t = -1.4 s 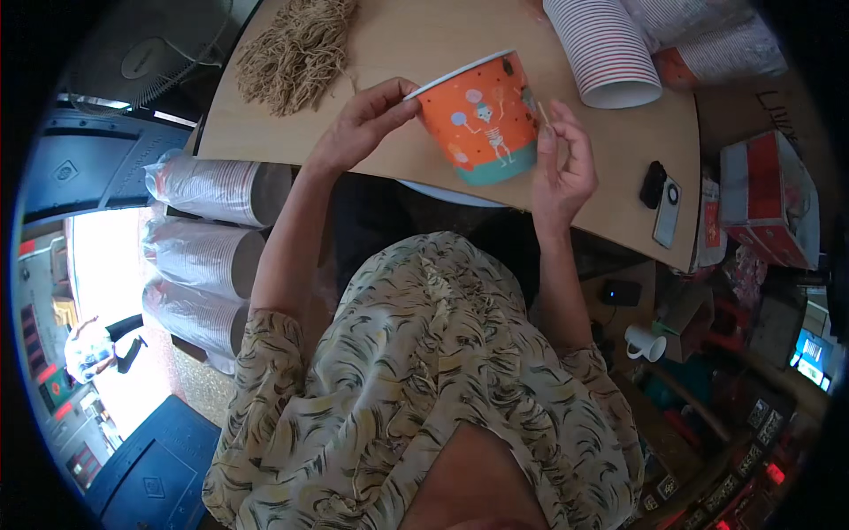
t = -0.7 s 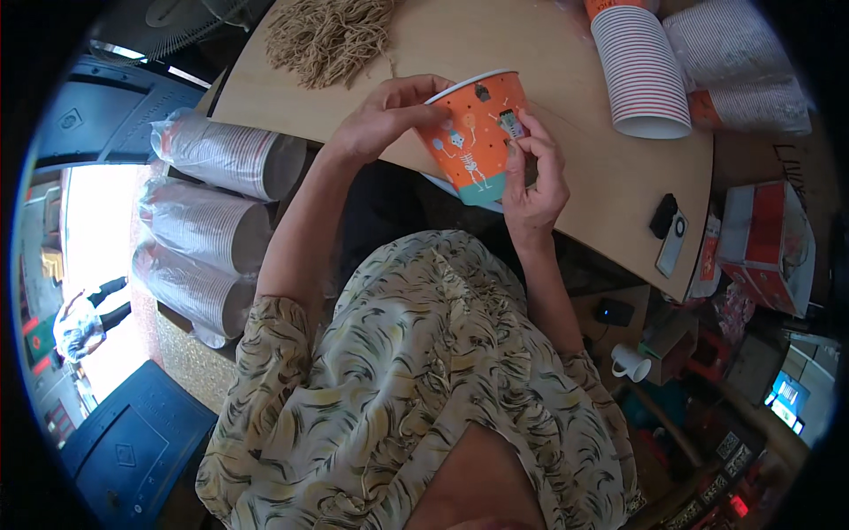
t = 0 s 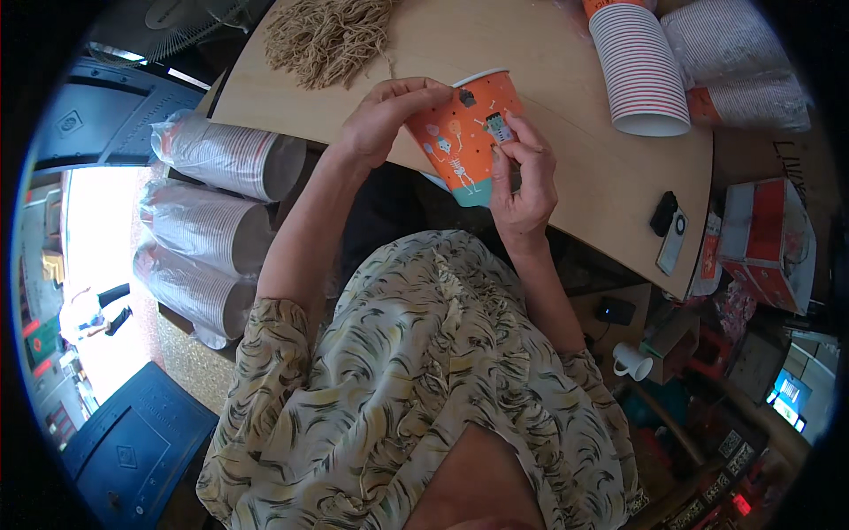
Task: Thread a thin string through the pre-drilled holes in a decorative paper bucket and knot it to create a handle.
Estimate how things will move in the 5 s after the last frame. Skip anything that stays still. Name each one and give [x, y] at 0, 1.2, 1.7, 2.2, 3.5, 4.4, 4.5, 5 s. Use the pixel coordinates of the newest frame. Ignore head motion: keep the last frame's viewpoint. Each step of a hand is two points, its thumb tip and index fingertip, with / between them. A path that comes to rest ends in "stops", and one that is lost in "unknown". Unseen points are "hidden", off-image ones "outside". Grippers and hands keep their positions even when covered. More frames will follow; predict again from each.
orange Halloween paper bucket: [468, 136] [468, 132] [464, 135] [465, 105] [478, 97] [505, 87] [494, 81] [533, 103]
thin tan string: [500, 146] [496, 140] [504, 138] [499, 135] [507, 146] [543, 145] [549, 140] [549, 149]
left hand: [443, 99]/[457, 101] [448, 105]/[449, 102] [341, 109]/[344, 96] [462, 129]/[459, 109] [487, 159]/[504, 149] [496, 150]/[524, 138] [487, 143]/[516, 130] [460, 231]/[470, 219]
right hand: [496, 150]/[507, 144] [492, 146]/[503, 140] [497, 141]/[505, 136] [502, 149]/[503, 142] [510, 155]/[509, 150] [553, 141]/[554, 141] [569, 140]/[569, 140] [575, 141]/[567, 138]

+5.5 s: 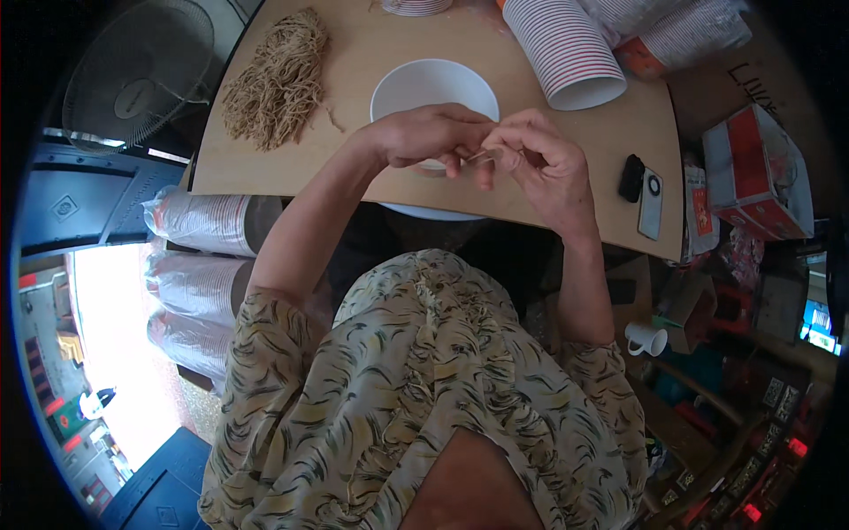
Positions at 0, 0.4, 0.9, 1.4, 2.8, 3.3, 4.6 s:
thin tan string: [478, 155] [505, 143] [499, 152] [495, 157] [461, 149] [457, 152] [449, 148]
left hand: [493, 135]/[503, 155] [491, 136]/[500, 161] [490, 153]/[490, 165] [476, 155]/[485, 162] [450, 160]/[452, 145] [443, 164]/[445, 155] [441, 150]/[445, 146]
right hand: [493, 149]/[490, 142] [519, 136]/[512, 136] [516, 149]/[511, 142] [507, 157]/[506, 155] [468, 144]/[468, 154] [465, 147]/[463, 157] [455, 163]/[460, 153]

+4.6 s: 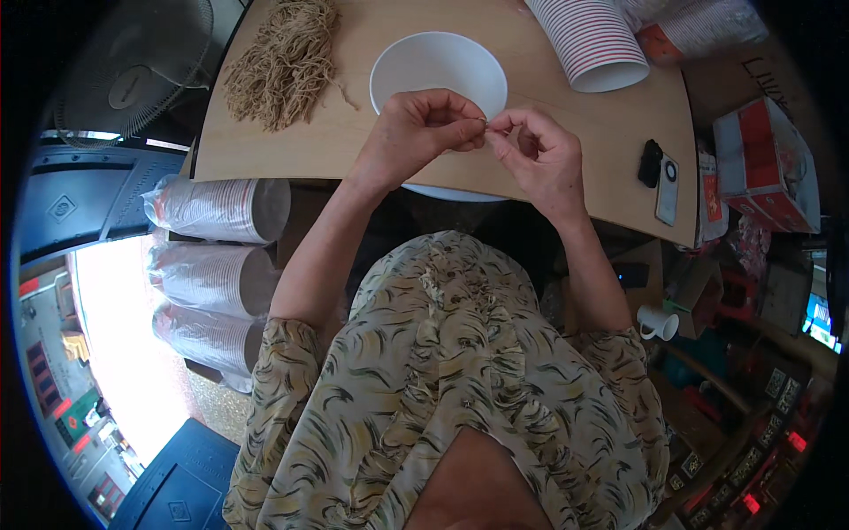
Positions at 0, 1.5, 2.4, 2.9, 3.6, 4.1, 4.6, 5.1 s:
thin tan string: [486, 123] [496, 131] [490, 143] [498, 154] [493, 157] [497, 153] [492, 146] [489, 146]
left hand: [477, 125]/[480, 121] [490, 140]/[487, 129] [482, 146]/[484, 138] [483, 155]/[486, 143] [481, 159]/[480, 150] [478, 153]/[480, 144] stops
right hand: [492, 139]/[497, 128] [504, 125]/[500, 133] [496, 141]/[488, 129] [504, 145]/[491, 139] [494, 150]/[490, 150] [506, 141]/[494, 147] [501, 137]/[491, 139] [499, 139]/[489, 140]

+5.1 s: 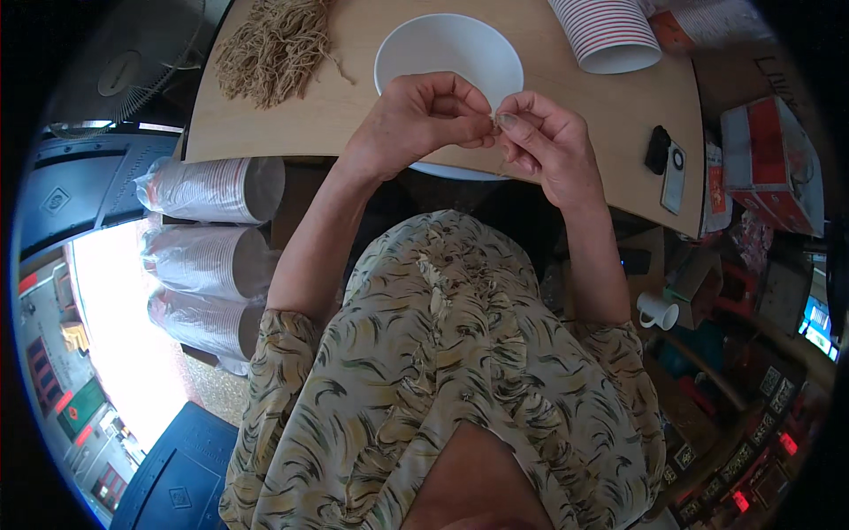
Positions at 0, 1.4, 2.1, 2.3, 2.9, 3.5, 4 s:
thin tan string: [496, 122] [501, 122] [494, 130] [498, 127] [498, 124] [504, 124] [516, 123]
right hand: [507, 115]/[496, 116] [506, 120]/[501, 117] [501, 123]/[494, 125] [503, 124]/[498, 126] [507, 118]/[495, 117] [524, 111]/[515, 107] [535, 125]/[530, 126]

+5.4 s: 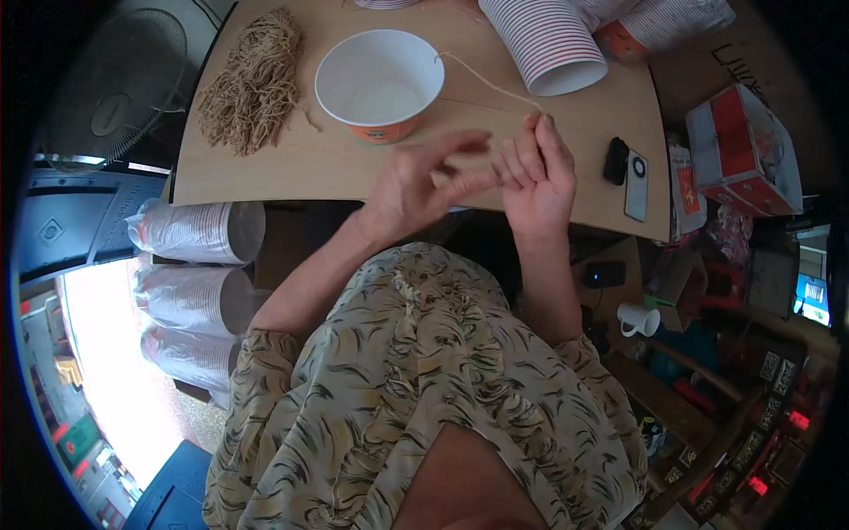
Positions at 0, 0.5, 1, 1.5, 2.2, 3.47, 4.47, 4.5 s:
orange Halloween paper bucket: [379, 85] [379, 85] [379, 85] [379, 85] [379, 85] [417, 156] [435, 188] [435, 188]
thin tan string: [511, 95] [484, 112] [448, 149] [434, 162] [509, 107] hidden [466, 71] [467, 71]
left hand: [477, 179]/[479, 146] [469, 209]/[475, 192] [433, 220]/[432, 214] [420, 218]/[419, 211] [340, 122]/[346, 109] [360, 138]/[377, 130] [373, 154]/[396, 136] [373, 155]/[396, 139]
right hand: [552, 122]/[525, 119] [515, 134]/[489, 138] [483, 155]/[480, 137] [436, 214]/[440, 206] [568, 99]/[572, 85] [554, 12]/outside [458, 77]/[460, 78] [460, 76]/[462, 77]

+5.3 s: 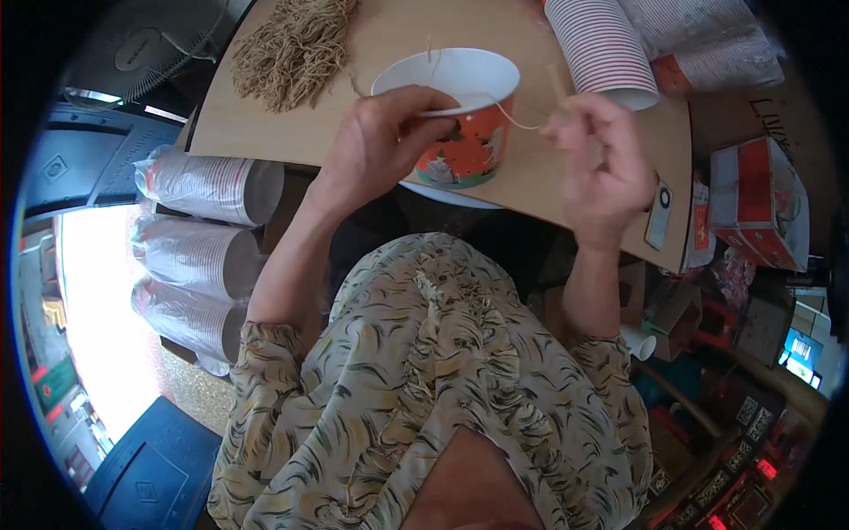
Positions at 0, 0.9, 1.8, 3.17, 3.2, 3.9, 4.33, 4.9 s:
thin tan string: [517, 123] [485, 72] [494, 72] [525, 128] [525, 126] [489, 125] [455, 128] [466, 129]
left hand: [447, 128]/[450, 113] [438, 118]/[437, 103] [451, 128]/[448, 114] [468, 159]/[472, 153] [469, 160]/[474, 154] [467, 112]/[477, 129] [461, 124]/[482, 143] [475, 134]/[487, 103]
right hand: [565, 113]/[567, 103] [532, 112]/[539, 100] [481, 138]/[490, 132] [528, 142]/[529, 125] [533, 130]/[535, 113] [495, 150]/[480, 120] [518, 116]/[514, 105] [474, 159]/[478, 150]

